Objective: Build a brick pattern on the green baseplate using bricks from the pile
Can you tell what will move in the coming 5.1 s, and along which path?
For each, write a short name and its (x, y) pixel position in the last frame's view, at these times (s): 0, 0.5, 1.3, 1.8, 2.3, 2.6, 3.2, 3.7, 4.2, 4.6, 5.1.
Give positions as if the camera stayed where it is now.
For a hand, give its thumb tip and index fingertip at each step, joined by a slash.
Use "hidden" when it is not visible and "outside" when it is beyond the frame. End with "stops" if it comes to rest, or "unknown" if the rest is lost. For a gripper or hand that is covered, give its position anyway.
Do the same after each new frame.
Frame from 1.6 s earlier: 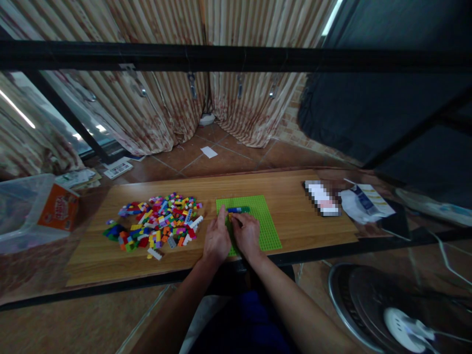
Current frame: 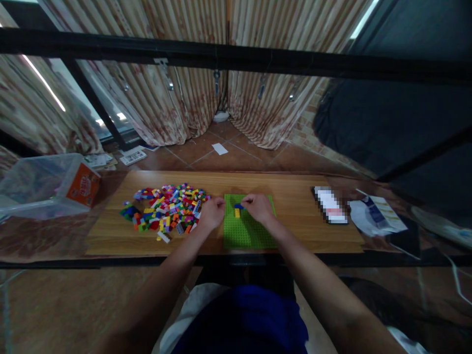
gray brick: (180, 228) (180, 228) (180, 228) (180, 228) (181, 228) (182, 229) (187, 228) (198, 240) (238, 225) (238, 222) (238, 221)
left hand: (222, 206)/(228, 205) (233, 209)/(234, 212) (227, 228)/(231, 230) (181, 257)/(183, 254) (176, 262)/(179, 259) (181, 258)/(180, 255) (188, 238)/(187, 228) (190, 242)/(194, 235) (178, 227)/(184, 220) (201, 234)/(205, 225) (230, 229)/(230, 211)
right hand: (243, 203)/(240, 204) (240, 207)/(237, 207) (244, 210)/(240, 211) (190, 240)/(188, 233) (180, 232)/(179, 228) (181, 233)/(182, 228) (188, 231)/(183, 232) (201, 233)/(196, 234) (241, 220)/(235, 222) (242, 223)/(242, 219) (238, 225)/(241, 226)

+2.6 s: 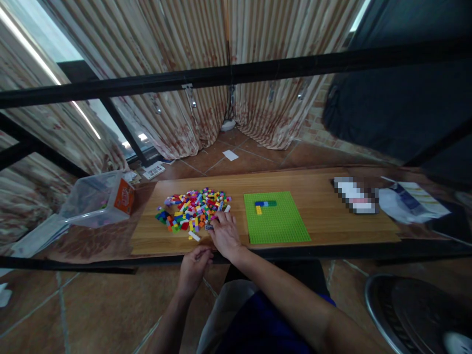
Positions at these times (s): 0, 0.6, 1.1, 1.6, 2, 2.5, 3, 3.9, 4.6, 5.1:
gray brick: (209, 227) (216, 224) (228, 234) (261, 220) (261, 217) (261, 216) (260, 216) hidden hidden (260, 217)
left hand: (213, 252)/(211, 251) (219, 231)/(216, 224) (220, 236)/(222, 231) (207, 225)/(211, 219) (229, 230)/(231, 222) (254, 225)/(252, 208) (256, 225)/(254, 208) (255, 217)/(260, 222) (253, 219)/(258, 223) unknown
right hand: (209, 231)/(210, 226) (219, 225)/(214, 227) (230, 227)/(224, 229) (264, 215)/(258, 217) (265, 218)/(264, 214) (261, 220)/(264, 221) (262, 218)/(263, 219) (265, 214)/(263, 217) (264, 214)/(261, 218) (272, 210)/(267, 214)

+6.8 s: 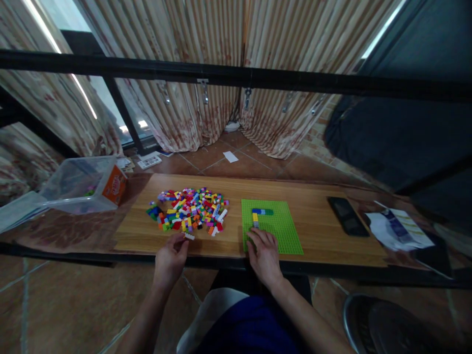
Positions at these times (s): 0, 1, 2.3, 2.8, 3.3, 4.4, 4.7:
blue brick: hidden hidden hidden hidden (153, 215) (157, 210) (194, 217)
left hand: (186, 241)/(185, 236) (187, 243)/(189, 237) (201, 230)/(205, 225) (183, 224)/(181, 215) (154, 223)/(150, 207) (152, 210)/(156, 207) (191, 216)/(194, 212)
right hand: (250, 242)/(246, 235) (226, 220)/(224, 221) (231, 223)/(229, 222) (227, 225)/(223, 221) (226, 228)/(223, 226) (225, 228)/(220, 228) (213, 225)/(210, 217)

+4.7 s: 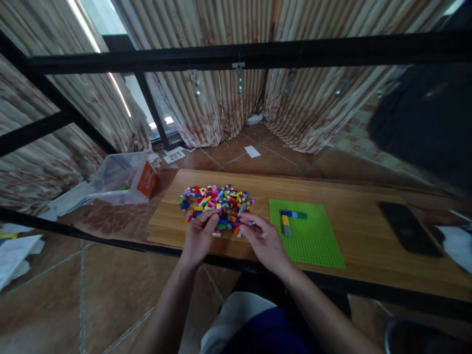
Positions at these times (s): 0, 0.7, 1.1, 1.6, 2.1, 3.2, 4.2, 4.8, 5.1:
blue brick: (223, 216) (251, 236) (262, 243) (251, 235) (258, 237) (294, 232) stops
small black brick: hidden (255, 233) (280, 236) (260, 224) hidden (260, 226) stops
left hand: (220, 215)/(222, 211) (252, 239)/(254, 231) (262, 247)/(264, 239) (251, 238)/(251, 229) (258, 241)/(258, 232) (289, 250)/(291, 232) (288, 249)/(289, 233) (309, 246)/(302, 238) (306, 242)/(306, 235)
right hand: (243, 227)/(239, 217) (257, 234)/(254, 229) (284, 238)/(280, 232) (263, 227)/(257, 222) (259, 242)/(253, 233) (297, 234)/(293, 230) (294, 234)/(292, 229) (312, 259)/(305, 249) (323, 254)/(315, 248)

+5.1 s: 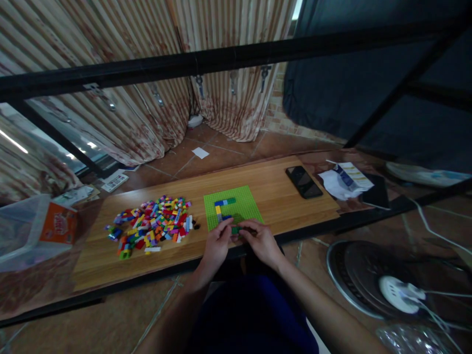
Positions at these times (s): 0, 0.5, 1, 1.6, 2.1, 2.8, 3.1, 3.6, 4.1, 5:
dark green brick: (235, 231) (237, 215) (237, 216) stops
left hand: (229, 225)/(233, 219) (224, 229)/(225, 216) (234, 229)/(234, 216) (233, 228)/(235, 217) (228, 234)/(230, 216) (157, 260)/(147, 249) (156, 255)/(150, 242) (139, 264)/(134, 252) (129, 251)/(122, 245) (112, 260)/(128, 251)
right hand: (241, 230)/(236, 228) (241, 216)/(236, 214) (239, 216)/(234, 214) (239, 218)/(235, 217) (241, 218)/(236, 215) (196, 230)/(190, 225) (194, 221)/(187, 219) (181, 236)/(176, 232) (181, 233)/(177, 227) (161, 242)/(156, 238)

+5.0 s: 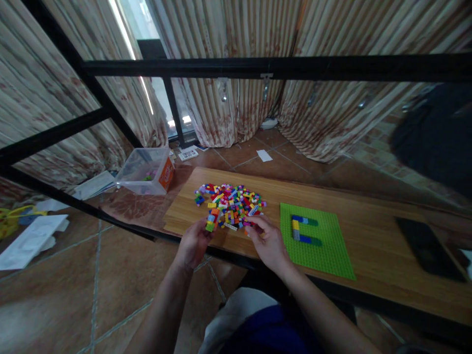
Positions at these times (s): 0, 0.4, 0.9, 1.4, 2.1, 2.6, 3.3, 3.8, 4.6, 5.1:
orange brick: (215, 212) (247, 230) (256, 239) (266, 227) stops
gray brick: (212, 218) (238, 233) (250, 238) (251, 235) (264, 235) (332, 232) (318, 227) (316, 224) (319, 225) (319, 226)
lime and yellow brick piece: (209, 226) (231, 237) (237, 238) (242, 240) hidden hidden hidden hidden hidden hidden
left hand: (206, 219)/(213, 218) (233, 226)/(239, 228) (256, 238)/(255, 243) (245, 229)/(249, 229) (256, 219)/(257, 231) (254, 212)/(251, 207) (276, 224)/(275, 214) (306, 233)/(313, 225) (316, 239)/(318, 227) (316, 238)/(319, 227)
right hand: (249, 227)/(243, 220) (245, 235)/(237, 225) (257, 244)/(252, 238) (264, 232)/(261, 221) (266, 236)/(263, 231) (333, 232)/(331, 230) (318, 229)/(319, 227) (314, 225)/(315, 226) (321, 224)/(317, 227) (320, 225)/(316, 227)

